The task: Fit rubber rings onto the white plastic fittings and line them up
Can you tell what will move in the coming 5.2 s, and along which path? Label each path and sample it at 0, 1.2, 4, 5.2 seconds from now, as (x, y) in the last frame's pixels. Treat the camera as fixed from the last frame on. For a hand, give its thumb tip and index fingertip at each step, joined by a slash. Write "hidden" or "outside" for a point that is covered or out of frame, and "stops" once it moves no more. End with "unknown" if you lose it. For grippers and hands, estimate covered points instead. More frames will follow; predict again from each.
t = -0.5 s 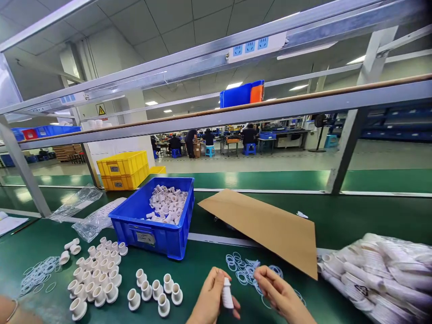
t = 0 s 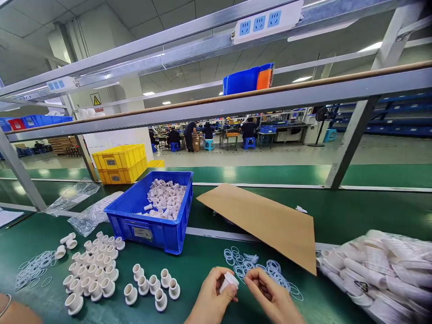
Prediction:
white plastic fitting: (229, 283) (236, 297) (162, 283) (162, 283)
pale blue rubber ring: (244, 278) (239, 288) hidden hidden
left hand: (237, 285)/(234, 277) (237, 284)/(245, 294) unknown
right hand: (245, 278)/(246, 286) (242, 287)/(239, 298) unknown

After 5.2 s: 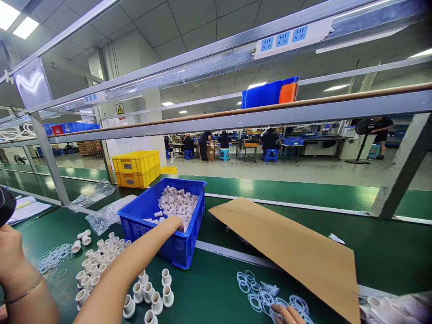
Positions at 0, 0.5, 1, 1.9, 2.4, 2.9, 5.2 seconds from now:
white plastic fitting: hidden hidden (238, 289) outside outside outside (175, 304)
pale blue rubber ring: hidden hidden hidden (253, 323) (246, 316) (252, 323) hidden

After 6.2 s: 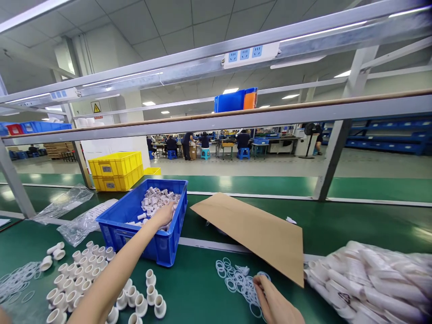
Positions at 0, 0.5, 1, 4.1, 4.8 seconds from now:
white plastic fitting: (172, 206) (214, 278) (225, 314) (164, 286) (164, 286)
pale blue rubber ring: hidden (250, 287) (228, 308) hidden hidden
left hand: (179, 208)/(178, 202) (216, 274)/(216, 265) (236, 322)/(232, 307) unknown
right hand: (257, 287)/(256, 287) (247, 284)/(248, 291) (232, 301)/(234, 314) unknown

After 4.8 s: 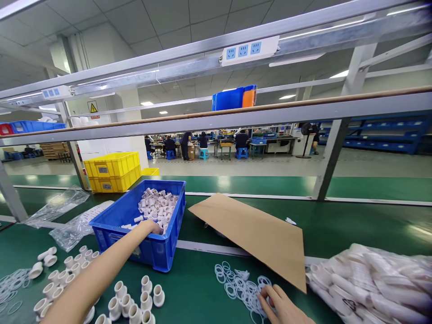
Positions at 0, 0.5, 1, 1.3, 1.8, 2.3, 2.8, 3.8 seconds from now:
white plastic fitting: hidden (168, 204) (223, 304) (230, 319) (226, 316) (231, 323) (228, 322) hidden
pale blue rubber ring: hidden hidden (245, 292) (233, 312) (228, 307) (233, 311) (230, 311) hidden

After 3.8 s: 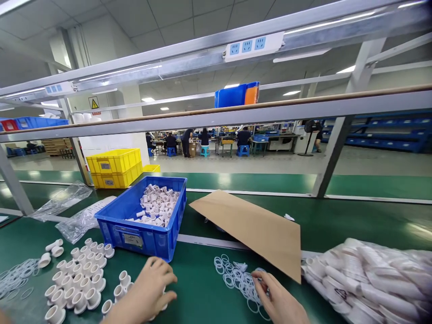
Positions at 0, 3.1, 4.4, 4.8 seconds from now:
right hand: (255, 280)/(253, 281) (254, 284)/(254, 290) unknown

